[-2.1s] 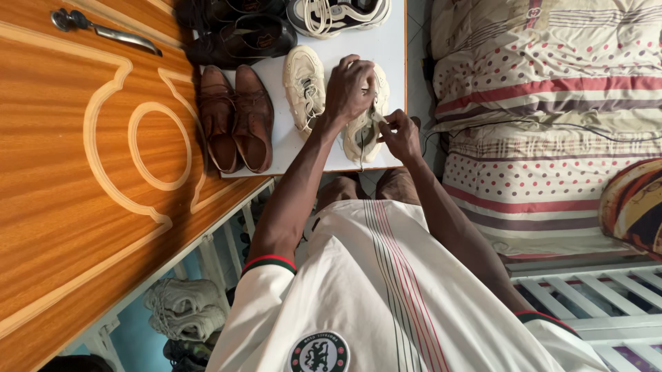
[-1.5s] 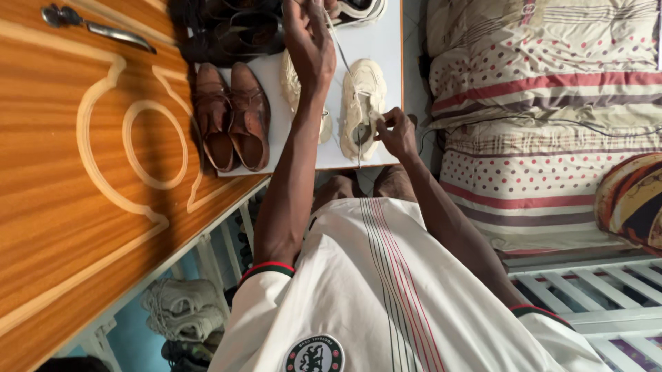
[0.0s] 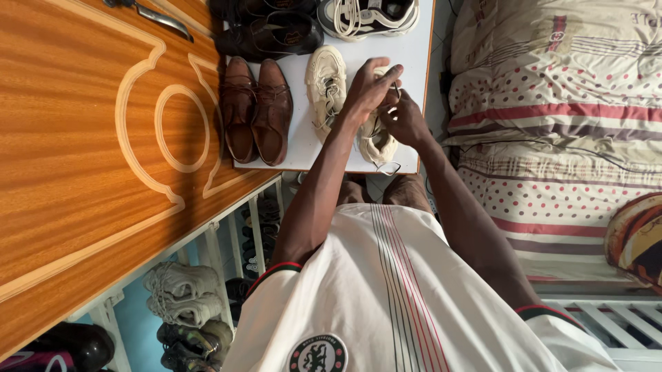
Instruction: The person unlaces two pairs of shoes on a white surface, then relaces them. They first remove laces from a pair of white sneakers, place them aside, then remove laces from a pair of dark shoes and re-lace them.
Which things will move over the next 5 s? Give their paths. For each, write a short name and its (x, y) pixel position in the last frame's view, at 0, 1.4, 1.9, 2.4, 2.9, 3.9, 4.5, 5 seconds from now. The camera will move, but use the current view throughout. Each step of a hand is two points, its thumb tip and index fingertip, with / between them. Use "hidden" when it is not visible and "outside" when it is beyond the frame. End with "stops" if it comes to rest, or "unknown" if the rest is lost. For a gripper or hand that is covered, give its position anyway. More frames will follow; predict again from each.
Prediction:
cream sneaker: (380, 122) (380, 121) (381, 116) (379, 112) stops
black and white shoelace: (393, 98) (391, 100) (388, 93) (392, 92) (408, 69) (412, 73) (366, 78) hidden
left hand: (395, 71)/(386, 67) (384, 101)/(381, 90) (388, 93)/(383, 82) (392, 74)/(390, 85) (412, 67)/(410, 78) (380, 89)/(377, 84) (353, 40)/(354, 40) unknown
right hand: (384, 112)/(385, 108) (389, 104)/(391, 96) (397, 74)/(396, 78) (400, 85)/(396, 81) (419, 62)/(408, 38) (410, 81)/(433, 52) (404, 118)/(413, 118) (402, 118)/(408, 117)

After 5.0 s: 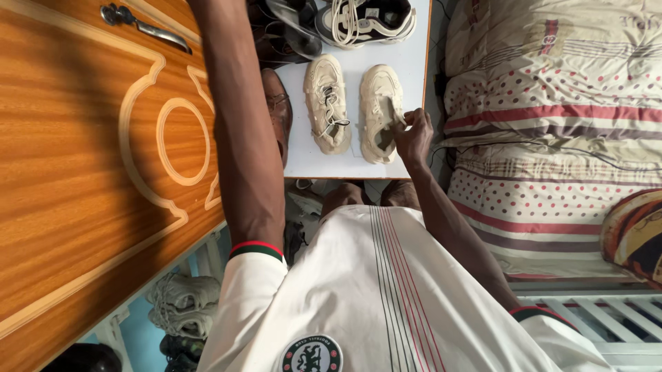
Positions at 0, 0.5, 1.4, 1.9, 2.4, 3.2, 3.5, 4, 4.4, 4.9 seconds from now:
cream sneaker: (381, 114) (386, 112) (390, 114) (392, 106) stops
cream sneaker: (327, 104) (327, 104) (327, 104) (338, 97) (346, 102) (340, 118) (336, 121) (332, 117) (338, 114) (328, 116)
black and white shoelace: hidden hidden (356, 95) (361, 66) stops
black and white shoelace: (330, 106) (330, 106) (330, 106) (343, 109) (354, 112) (338, 109) (303, 109) (319, 126) (330, 119) (322, 128)
right hand: (402, 124)/(408, 124) (408, 118)/(410, 112) (385, 109)/(391, 101) (349, 118)/(348, 112) (341, 136)/(345, 121) (348, 117)/(348, 126) (351, 125)/(351, 133) (374, 134)/(371, 130) (344, 129)/(350, 121) (352, 120)/(357, 121)

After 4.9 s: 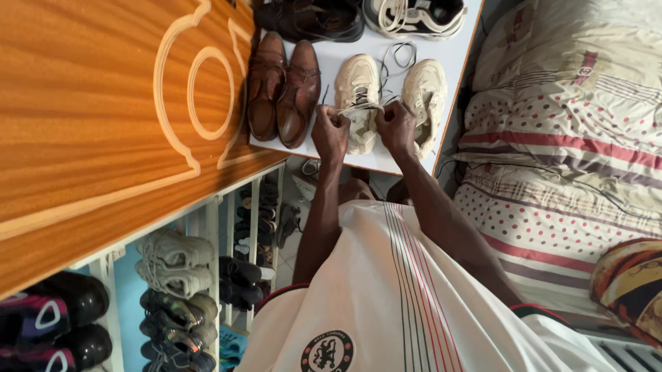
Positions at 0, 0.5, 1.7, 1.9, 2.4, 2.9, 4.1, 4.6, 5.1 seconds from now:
black and white shoelace: (360, 104) (361, 105) (355, 98) (357, 104) (350, 114) (349, 109) (365, 103) (373, 92) (364, 86)
left hand: (341, 119)/(332, 114) (364, 117)/(357, 114) (356, 128)/(349, 107) (362, 127)/(357, 113) (303, 110)/(318, 102) (318, 106)/(333, 109) (362, 98)/(360, 95) (365, 97)/(375, 82) (345, 87)/(345, 62)
right hand: (380, 112)/(385, 114) (375, 116)/(383, 111) (363, 123)/(374, 113) (369, 121)/(374, 117) (378, 117)/(377, 106) (364, 108)/(364, 95) (369, 113)/(375, 107) (376, 113)/(381, 112) (376, 114)/(382, 115)

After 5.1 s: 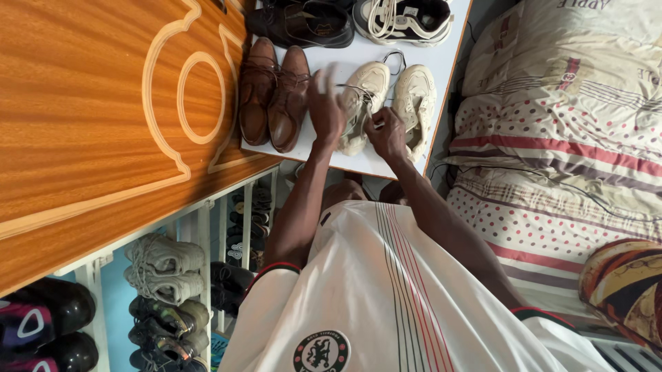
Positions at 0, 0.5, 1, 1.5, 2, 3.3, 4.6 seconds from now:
cream sneaker: (361, 107) (358, 112) (358, 118) (361, 120) (359, 120) (354, 128) (354, 127)
black and white shoelace: (359, 92) (360, 95) (335, 89) (341, 106) (346, 116) (361, 116) (345, 155)
left hand: (339, 92)/(340, 69) (352, 65)/(356, 64) (315, 73)/(309, 79) (363, 134)/(353, 115) (349, 132)/(351, 132) (357, 115)/(350, 120) (354, 116)/(346, 121)
right hand: (370, 120)/(376, 122) (368, 126)/(375, 127) (370, 127)/(374, 115) (367, 114)/(368, 114) (362, 115)/(366, 114) (362, 122)/(361, 117) (355, 201)/(341, 188)

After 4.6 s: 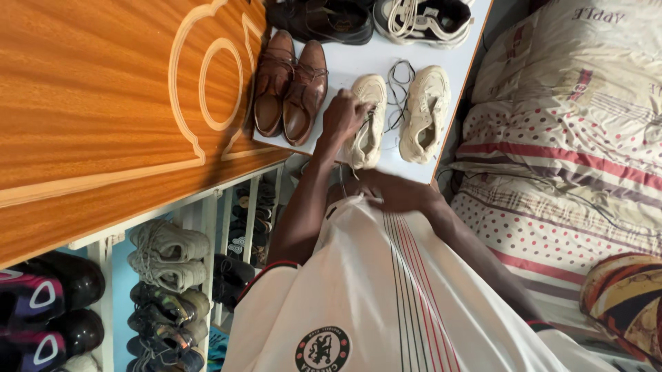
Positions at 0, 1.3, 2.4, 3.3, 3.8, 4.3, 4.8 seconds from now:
cream sneaker: (366, 121) (379, 122) (378, 118) (375, 111) (378, 114) (378, 121) (375, 126)
black and white shoelace: (358, 145) (376, 114) (380, 107) (373, 128) (375, 106) (382, 110) (380, 115)
left hand: (367, 110)/(358, 115) (379, 115)/(382, 100) (375, 87)/(372, 71) (404, 185)/(406, 168) (369, 108)/(364, 101) (373, 120)/(364, 110) (380, 122)/(378, 114)
right hand: (366, 191)/(352, 177) (398, 129)/(397, 118) (397, 126)/(397, 113) (387, 117)/(388, 101) (385, 113)/(385, 108) (386, 107)/(385, 120) (387, 109)/(382, 118)

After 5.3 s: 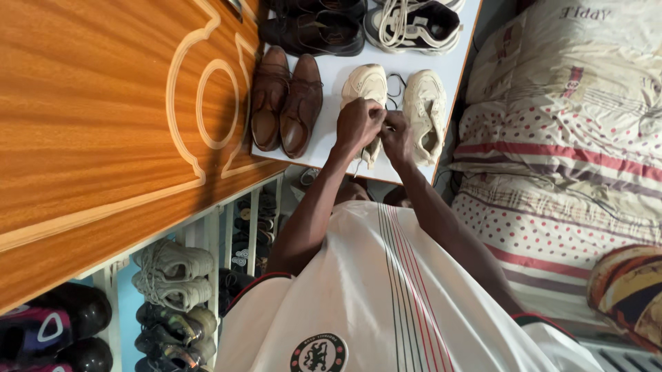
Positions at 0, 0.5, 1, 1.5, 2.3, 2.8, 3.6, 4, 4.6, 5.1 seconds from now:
cream sneaker: (365, 114) (369, 115) (362, 117) (361, 118) (370, 112) (359, 118) (357, 105) (358, 108) (362, 110) (363, 99)
black and white shoelace: (376, 118) (372, 110) (369, 105) (373, 108) (373, 108) (358, 138) (352, 94) (358, 105) (362, 94) (355, 80)
left hand: (380, 114)/(379, 101) (369, 130)/(355, 117) (351, 121)/(345, 119) (349, 122)/(343, 117) (352, 122)/(348, 116) (362, 111)/(357, 106) (355, 96)/(351, 88) (361, 78)/(362, 72) (363, 73)/(368, 72) (343, 71)/(338, 55)
right hand: (379, 117)/(379, 115) (373, 114)/(371, 114) (399, 101)/(397, 99) (401, 104)/(396, 83) (379, 126)/(384, 127) (353, 184)/(354, 178) (372, 132)/(383, 116) (373, 122)/(376, 107) (376, 124)/(378, 110) (380, 120)/(384, 108)

